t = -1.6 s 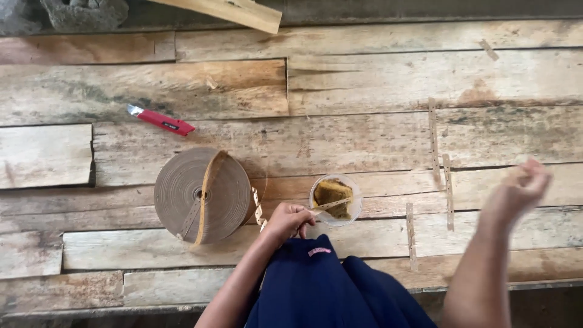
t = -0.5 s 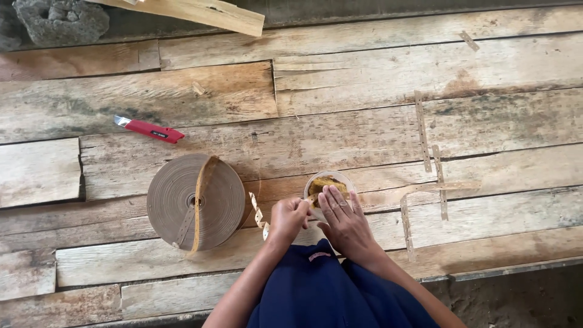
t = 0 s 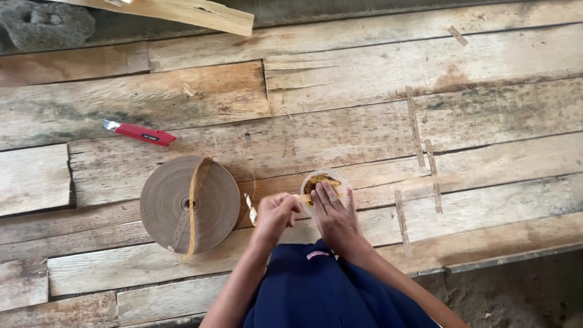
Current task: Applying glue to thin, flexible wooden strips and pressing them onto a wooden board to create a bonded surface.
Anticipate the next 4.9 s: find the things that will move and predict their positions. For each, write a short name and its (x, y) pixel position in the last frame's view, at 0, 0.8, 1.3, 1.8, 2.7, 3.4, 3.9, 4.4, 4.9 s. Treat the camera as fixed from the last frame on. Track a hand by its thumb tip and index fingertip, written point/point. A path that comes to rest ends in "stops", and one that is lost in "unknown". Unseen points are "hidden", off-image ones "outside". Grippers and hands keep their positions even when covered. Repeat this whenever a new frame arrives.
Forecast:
perforated brown paper tape strip: (308, 198) (184, 247) (205, 324) (323, 209) (265, 141) (272, 125) (272, 130) stops
left hand: (297, 203)/(299, 212) (119, 304)/outside outside (277, 305)/(291, 282) (257, 84)/(257, 82) (263, 54)/(264, 49) (261, 60)/(258, 56) (262, 58)/(258, 56) (260, 63)/(265, 57)
right hand: (318, 216)/(312, 193) (317, 214)/(310, 190) (305, 216)/(309, 203) (342, 177)/(335, 165) (261, 137)/(262, 127) (266, 99)/(274, 70) stops

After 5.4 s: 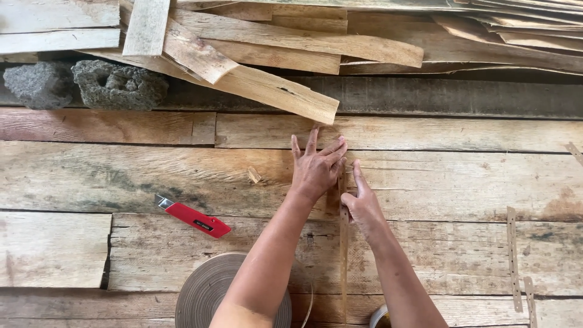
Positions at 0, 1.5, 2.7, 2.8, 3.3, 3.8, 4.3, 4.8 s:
perforated brown paper tape strip: (344, 239) (341, 255) (341, 262) (341, 261) (341, 263) (342, 270) (344, 276) (334, 307)
left hand: (343, 159)/(346, 146) (348, 187)/(345, 149) (347, 210)/(345, 185) (348, 212)/(345, 184) (346, 215)/(347, 195) (348, 234)/(348, 193) stops
right hand: (342, 206)/(356, 161) (340, 230)/(336, 241) (338, 227)/(334, 239) (339, 228)/(334, 240) (342, 235)/(342, 247) (336, 236)/(336, 247) (333, 242)/(332, 252) (319, 246)/(322, 253)

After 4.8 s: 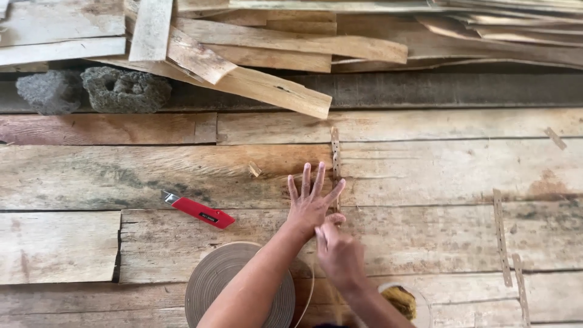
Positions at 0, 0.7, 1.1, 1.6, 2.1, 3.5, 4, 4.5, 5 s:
perforated brown paper tape strip: (334, 287) (352, 222) (351, 221) (349, 224) (351, 232) (332, 219) (326, 215) (332, 215) (330, 222)
left hand: (344, 218)/(344, 180) (344, 222)/(339, 186) (341, 221)/(337, 185) (346, 219)/(339, 184) (344, 222)/(342, 185) (342, 156)/(330, 144) (340, 156)/(331, 144) (332, 154)/(339, 150) (339, 153)/(337, 149)
right hand: (318, 232)/(321, 238) (340, 150)/(366, 143) (332, 143)/(363, 140) (335, 127)/(370, 127) (337, 151)/(364, 143) (337, 169)/(360, 156) (337, 166)/(360, 158) (335, 152)/(360, 150) (332, 171)/(358, 163)

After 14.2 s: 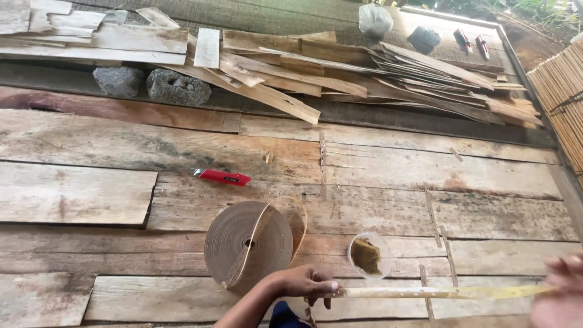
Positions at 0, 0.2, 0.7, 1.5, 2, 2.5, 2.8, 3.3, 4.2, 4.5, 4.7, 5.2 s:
perforated brown paper tape strip: (428, 292) (401, 235) (357, 202) (350, 214) (349, 222) (350, 228) (350, 229) (349, 227) (360, 197) (373, 242) (380, 274) (386, 325)
left hand: (338, 287)/(342, 295) (330, 223)/(324, 221) (315, 162)/(327, 141) (314, 164)/(327, 147) (319, 162)/(327, 148) (315, 160)/(327, 147) (315, 160)/(326, 140) (321, 157)/(326, 145) (329, 224)/(332, 201) (288, 271)/(292, 240) (277, 268)/(288, 239) outside/(380, 318)
right hand: (512, 274)/(563, 240) (460, 170)/(481, 167) (330, 155)/(344, 153) (319, 162)/(338, 155) (320, 171)/(337, 161) (325, 159)/(341, 156) (325, 151)/(343, 150) (321, 165)/(339, 158) (398, 219)/(396, 200) (465, 327)/(460, 284) outside/(467, 316) (412, 296)/(414, 284)

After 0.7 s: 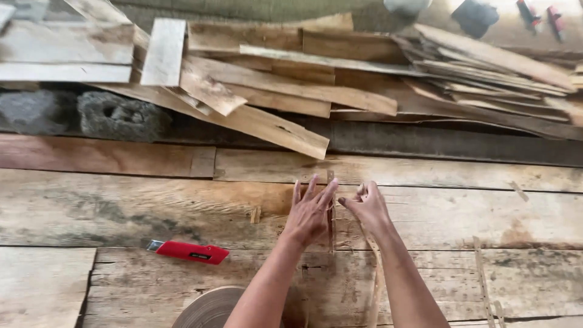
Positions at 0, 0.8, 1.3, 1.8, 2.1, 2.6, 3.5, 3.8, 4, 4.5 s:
perforated brown paper tape strip: (378, 278) (368, 299) (367, 308) (367, 311) (368, 319) (367, 316) outside outside outside outside
left hand: (319, 215)/(337, 184) (319, 213)/(336, 188) (325, 212)/(337, 191) (320, 208)/(336, 188) (319, 208)/(335, 180) (328, 205)/(335, 186) outside/(343, 308) outside outside outside
right hand: (341, 204)/(360, 197) (325, 212)/(352, 199) (326, 223)/(350, 206) (333, 204)/(356, 198) (333, 195)/(359, 191) (327, 215)/(353, 202) outside outside outside outside

